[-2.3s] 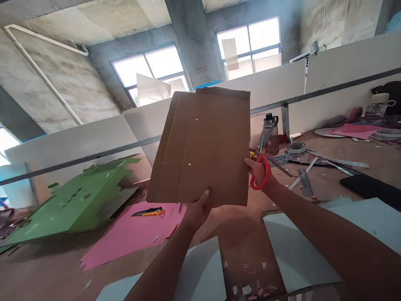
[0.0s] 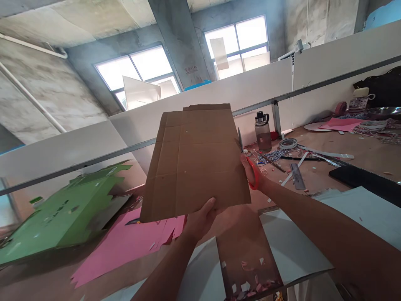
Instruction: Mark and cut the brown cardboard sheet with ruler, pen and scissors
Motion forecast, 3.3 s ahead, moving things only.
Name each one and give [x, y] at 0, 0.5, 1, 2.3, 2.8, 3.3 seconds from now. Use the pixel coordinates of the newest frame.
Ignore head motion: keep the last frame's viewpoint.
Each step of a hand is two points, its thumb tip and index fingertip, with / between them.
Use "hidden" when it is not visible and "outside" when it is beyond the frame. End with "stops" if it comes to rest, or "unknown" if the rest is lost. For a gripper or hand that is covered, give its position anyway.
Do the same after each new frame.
brown cardboard sheet: [197, 163] [197, 165] [196, 165] [214, 164] [196, 160] [203, 154]
red-handled scissors: [249, 166] [250, 166] [251, 166] [264, 155] [255, 158] [251, 160]
left hand: [215, 198]/[209, 183] [218, 199]/[214, 184] [217, 199]/[214, 185] [228, 205]/[228, 191] [214, 198]/[209, 183] [202, 189]/[197, 184]
right hand: [241, 154]/[233, 160] [242, 155]/[234, 163] [242, 155]/[234, 162] [256, 141]/[245, 146] [243, 150]/[240, 157] [236, 162]/[232, 159]

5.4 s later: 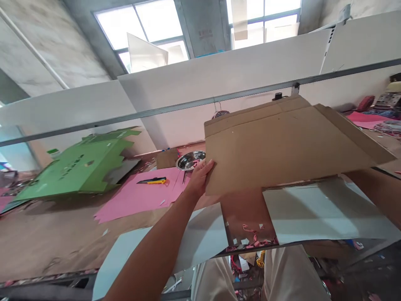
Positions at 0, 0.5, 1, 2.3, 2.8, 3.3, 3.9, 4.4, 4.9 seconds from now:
brown cardboard sheet: [285, 146] [278, 174] [256, 178] [266, 189] [264, 186] [252, 177] [251, 171] [252, 165] [254, 163]
short metal ruler: [308, 159] [308, 159] [308, 159] hidden [284, 151] [276, 145] [253, 176] [237, 165] [218, 183]
left hand: [217, 161]/[218, 162] [204, 161]/[207, 161] [201, 170]/[203, 173] [215, 193]/[203, 199] [211, 189]/[203, 196] [209, 182]/[204, 193] [213, 195]/[212, 189] [215, 191]/[216, 187] [208, 186]/[210, 185]

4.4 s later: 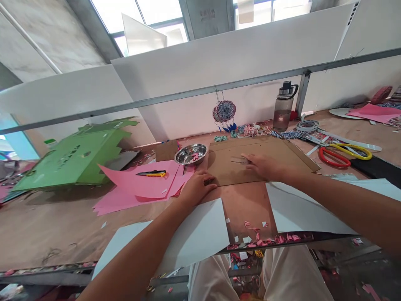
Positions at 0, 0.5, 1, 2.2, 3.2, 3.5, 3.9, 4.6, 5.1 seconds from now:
short metal ruler: [242, 161] [223, 180] [222, 179] [224, 181] [223, 182] [224, 181] [231, 180] [226, 181] [225, 181]
left hand: [217, 186]/[217, 181] [209, 180]/[212, 179] [210, 181]/[213, 181] [209, 184]/[212, 182] [205, 178]/[206, 180] [212, 185]/[215, 187] [213, 186]/[215, 193] [214, 186]/[221, 185] [209, 180]/[213, 179]
right hand: [247, 166]/[240, 160] [231, 176]/[225, 170] [231, 182]/[228, 180] [238, 184]/[230, 179] [237, 185]/[231, 181] [236, 182]/[231, 181] [238, 175]/[231, 173] [239, 182]/[233, 181] [240, 186]/[235, 182]

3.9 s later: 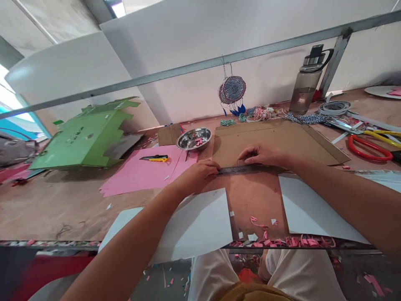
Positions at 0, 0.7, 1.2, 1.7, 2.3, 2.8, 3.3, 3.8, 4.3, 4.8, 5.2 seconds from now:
black pen: hidden hidden hidden hidden hidden hidden hidden hidden hidden [363, 98] [274, 110]
left hand: [217, 175]/[219, 182] [218, 175]/[226, 175] [213, 169]/[217, 168] [222, 174]/[226, 170] [231, 180]/[233, 175] [231, 178]/[233, 173] [229, 176]/[233, 172] [229, 177]/[233, 173] [228, 177]/[233, 173] [229, 177]/[233, 173] [229, 181]/[234, 175]
right hand: [245, 165]/[238, 162] [246, 172]/[240, 171] [247, 177]/[242, 172] [246, 176]/[241, 172] [246, 171]/[241, 168] [328, 130]/[324, 130] [316, 124]/[313, 124] [353, 127]/[347, 127] [367, 136]/[366, 135] [374, 92]/[360, 101] [271, 104]/[267, 113]

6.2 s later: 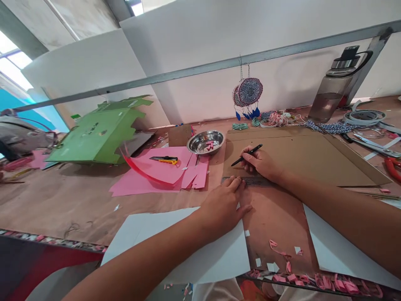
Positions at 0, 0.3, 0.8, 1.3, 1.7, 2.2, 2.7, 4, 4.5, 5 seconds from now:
black pen: [247, 156] [246, 156] [245, 156] [246, 155] [245, 156] [244, 156] [244, 157] [236, 164] [239, 163] [243, 164]
left hand: [252, 208]/[246, 184] [250, 204]/[247, 187] [230, 176]/[231, 181] [234, 184]/[238, 183] [240, 199]/[240, 186] [251, 213]/[237, 188] [251, 210]/[240, 185] [250, 205]/[238, 186] stops
right hand: [240, 154]/[243, 159] [241, 156]/[241, 160] [239, 156]/[241, 161] [239, 156]/[241, 160] [240, 156]/[240, 161] [238, 157]/[238, 161] [238, 158]/[238, 162] [230, 168]/[231, 170] [232, 166]/[234, 170] [237, 166]/[239, 170]

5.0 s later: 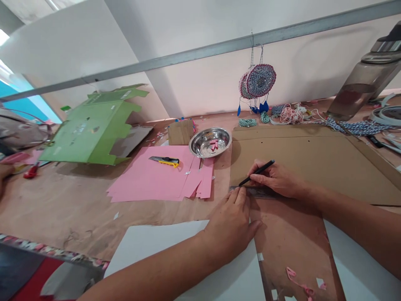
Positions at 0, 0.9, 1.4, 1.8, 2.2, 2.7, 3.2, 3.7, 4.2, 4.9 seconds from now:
short metal ruler: [256, 191] [259, 193] [262, 193] [262, 193] [263, 192] [266, 188] [280, 182] [328, 199] [318, 197] [321, 199]
black pen: [256, 174] [271, 173] [286, 174] [305, 175] [317, 174] [332, 168] [349, 163] [357, 162] [346, 163] [345, 158]
left hand: [261, 222]/[249, 196] [259, 220]/[255, 194] [260, 220]/[257, 194] [259, 218]/[256, 194] [259, 218]/[256, 195] [250, 194]/[253, 191] [274, 182]/[274, 187] [302, 204]/[300, 205] [318, 227]/[312, 205] [317, 229]/[316, 208]
right hand: [250, 178]/[251, 180] [265, 178]/[264, 180] [279, 178]/[279, 182] [296, 178]/[296, 182] [308, 177]/[306, 181] [325, 169]/[321, 170] [342, 161]/[341, 163] [352, 158]/[345, 160] [336, 160]/[333, 163] [336, 156]/[333, 160]

